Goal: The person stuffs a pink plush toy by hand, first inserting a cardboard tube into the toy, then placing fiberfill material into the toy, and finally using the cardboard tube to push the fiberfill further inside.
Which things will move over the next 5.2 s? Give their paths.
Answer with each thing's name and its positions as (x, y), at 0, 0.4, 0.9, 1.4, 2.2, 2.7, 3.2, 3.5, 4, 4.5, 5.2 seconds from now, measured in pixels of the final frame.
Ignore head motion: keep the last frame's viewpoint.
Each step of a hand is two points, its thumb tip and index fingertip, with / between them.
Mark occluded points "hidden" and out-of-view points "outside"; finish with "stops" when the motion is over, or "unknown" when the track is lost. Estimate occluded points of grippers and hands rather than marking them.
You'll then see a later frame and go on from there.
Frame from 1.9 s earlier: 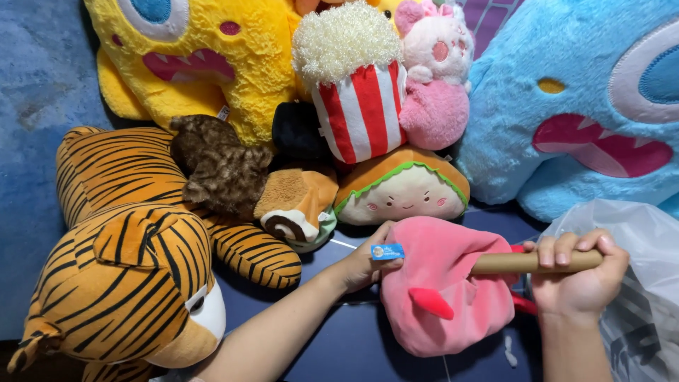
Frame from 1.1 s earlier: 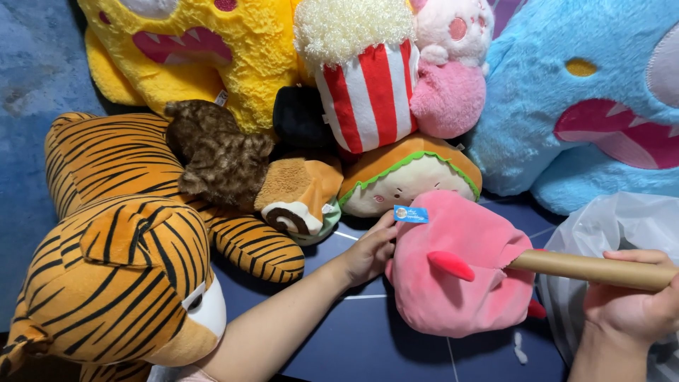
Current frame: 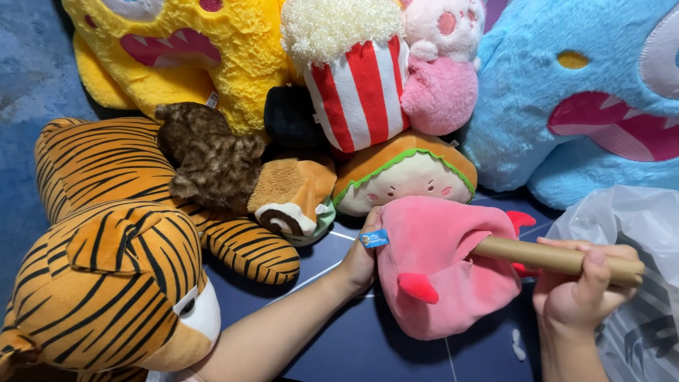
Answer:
pink plush toy: (448, 265) (426, 282) (460, 272) (435, 273) (449, 270) (453, 286) (444, 281) (441, 281) (447, 277) (429, 266) (435, 282)
brown cardboard tube: (554, 259) (504, 255) (578, 260) (517, 253) (546, 256) (568, 268) (535, 282) (499, 327) (558, 270) (510, 255) (508, 272)
left hand: (385, 228)/(401, 210) (389, 219)/(432, 218) (391, 236)/(398, 206) (404, 259)/(410, 242) (404, 256)/(410, 228) (402, 246)/(415, 219) (398, 236)/(405, 212) (390, 234)/(396, 235) (403, 248)/(399, 206) (394, 239)/(404, 220) (409, 264)/(404, 213)
right hand: (593, 255)/(600, 255) (532, 242)/(522, 247) (658, 258)/(633, 256) (552, 248)/(527, 242) (583, 255)/(565, 249) (612, 261)/(594, 256) (555, 281)/(545, 271) (498, 332)/(505, 318) (596, 267)/(623, 265) (532, 255)/(529, 249) (522, 259)/(536, 247)

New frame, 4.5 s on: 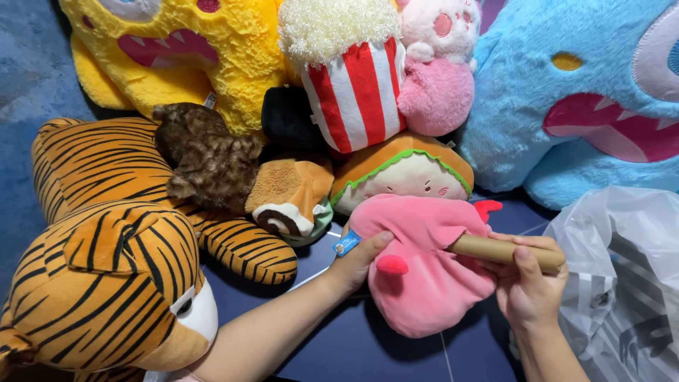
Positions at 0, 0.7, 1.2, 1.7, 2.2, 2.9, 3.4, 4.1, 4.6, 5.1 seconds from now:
pink plush toy: (422, 263) (428, 279) (443, 263) (446, 265) (443, 264) (440, 270) (445, 271) (449, 276) (446, 269) (440, 265)
brown cardboard tube: (503, 251) (501, 268) (544, 252) (550, 262) (559, 258) (516, 251) (531, 247) (557, 264) (563, 267) (523, 254)
left hand: (388, 237)/(397, 218) (403, 261)/(397, 211) (370, 245)/(390, 206) (384, 227)/(387, 203) (386, 226)/(383, 198) (413, 270)/(394, 204) (408, 274)/(403, 205) (421, 304)/(407, 213) (415, 274)/(397, 204) (418, 278)/(381, 196)
right hand: (525, 251)/(522, 245) (515, 255)/(529, 243) (576, 235)/(580, 232) (578, 246)/(601, 242) (601, 245)/(623, 240) (542, 237)/(549, 243) (570, 233)/(572, 239) (608, 246)/(611, 245) (610, 257)/(626, 257) (551, 251)/(557, 248)

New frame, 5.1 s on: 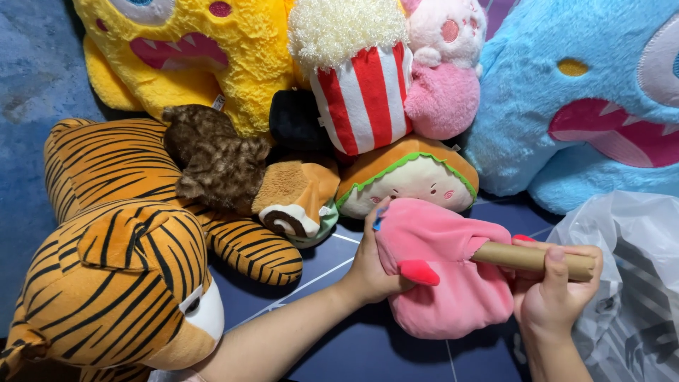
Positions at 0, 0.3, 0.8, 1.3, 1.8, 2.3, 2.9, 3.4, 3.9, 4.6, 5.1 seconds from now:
pink plush toy: (446, 268) (451, 265) (451, 263) (458, 276) (452, 269) (450, 275) (445, 281) (425, 286) (448, 274) (442, 259) (450, 257)
brown cardboard tube: (528, 259) (579, 273) (543, 260) (547, 277) (572, 265) (559, 272) (563, 275) (498, 278) (539, 272) (528, 264) (562, 258)
left hand: (423, 282)/(387, 200) (412, 276)/(381, 197) (421, 281)/(393, 196) (417, 286)/(406, 211) (383, 252)/(393, 213) (401, 243)/(412, 212) (400, 233)/(410, 221) (392, 232)/(399, 216) (409, 265)/(411, 217) (412, 268)/(404, 204) (415, 270)/(401, 204)
right hand: (557, 255)/(562, 253) (629, 274)/(642, 267) (571, 257)/(587, 257) (578, 266)/(593, 258) (611, 252)/(621, 252) (590, 258)/(611, 252) (610, 256)/(619, 252) (525, 260)/(534, 255) (573, 259)/(593, 259) (552, 253)/(568, 255) (605, 247)/(615, 250)

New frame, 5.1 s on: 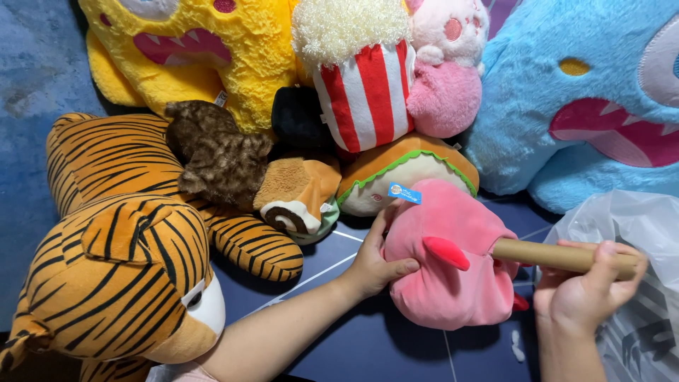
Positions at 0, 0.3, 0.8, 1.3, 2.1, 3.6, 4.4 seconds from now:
pink plush toy: (451, 256) (445, 259) (448, 252) (446, 259) (448, 267) (456, 275) (452, 263)
brown cardboard tube: (562, 258) (526, 256) (566, 253) (527, 252) (569, 275) (562, 284) (572, 273)
left hand: (416, 268)/(402, 202) (417, 271)/(412, 212) (416, 261)/(385, 196) (422, 279)/(426, 239) (387, 225)/(397, 207) (411, 264)/(418, 222) (398, 253)/(408, 211)
right hand: (605, 248)/(615, 251) (554, 245)/(557, 248) (632, 248)/(623, 248) (562, 240)/(557, 244) (624, 266)/(643, 255) (607, 272)/(631, 250) (644, 271)/(617, 266)

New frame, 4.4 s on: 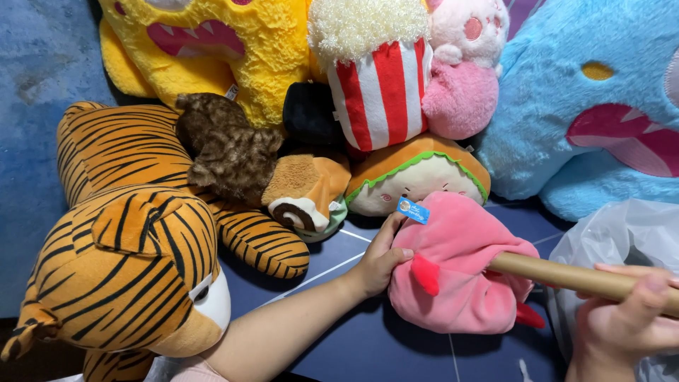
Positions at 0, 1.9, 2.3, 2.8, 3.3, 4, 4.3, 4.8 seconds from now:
pink plush toy: (462, 265) (454, 263) (445, 265) (456, 268) (450, 263) (456, 269) (451, 268) (447, 270)
brown cardboard tube: (586, 280) (589, 297) (530, 263) (590, 309) (542, 265) (550, 267) (560, 270) (544, 275)
left hand: (407, 253)/(418, 211) (407, 254)/(414, 203) (404, 253)/(412, 203) (410, 258)/(417, 206) (406, 255)/(412, 205) (417, 276)/(431, 233) (415, 271)/(426, 227) (409, 264)/(416, 218)
right hand: (663, 281)/(633, 275) (653, 309)/(634, 305) (569, 250)/(576, 253) (666, 328)/(636, 319) (584, 258)/(590, 259) (597, 258)/(576, 259) (603, 261)/(589, 262) (580, 260)/(574, 265)

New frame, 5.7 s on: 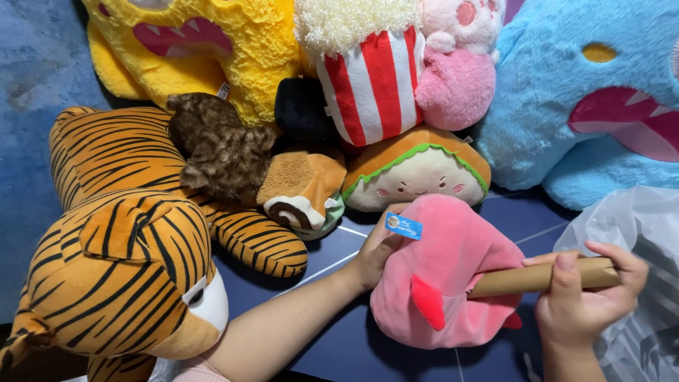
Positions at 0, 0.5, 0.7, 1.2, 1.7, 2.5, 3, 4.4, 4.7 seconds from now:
pink plush toy: (447, 274) (435, 278) (455, 268) (460, 270) (440, 264) (451, 265) (445, 274) (457, 279) (457, 270)
brown cardboard tube: (541, 278) (515, 275) (574, 274) (580, 309) (537, 256) (603, 272) (536, 256) (585, 277) (572, 278)
left hand: (399, 232)/(417, 211) (391, 240)/(409, 209) (398, 249)/(416, 205) (392, 226)/(427, 234) (378, 216)/(416, 221) (387, 224)/(406, 218) (392, 226)/(414, 213) (415, 249)/(414, 216) (413, 247)/(409, 208)
right hand: (562, 258)/(592, 249) (538, 253)/(561, 246) (609, 262)/(639, 257) (613, 319)/(654, 312) (563, 243)/(574, 241) outside/(676, 274) (569, 247)/(569, 250) (655, 278)/(636, 273) (631, 287)/(625, 277)

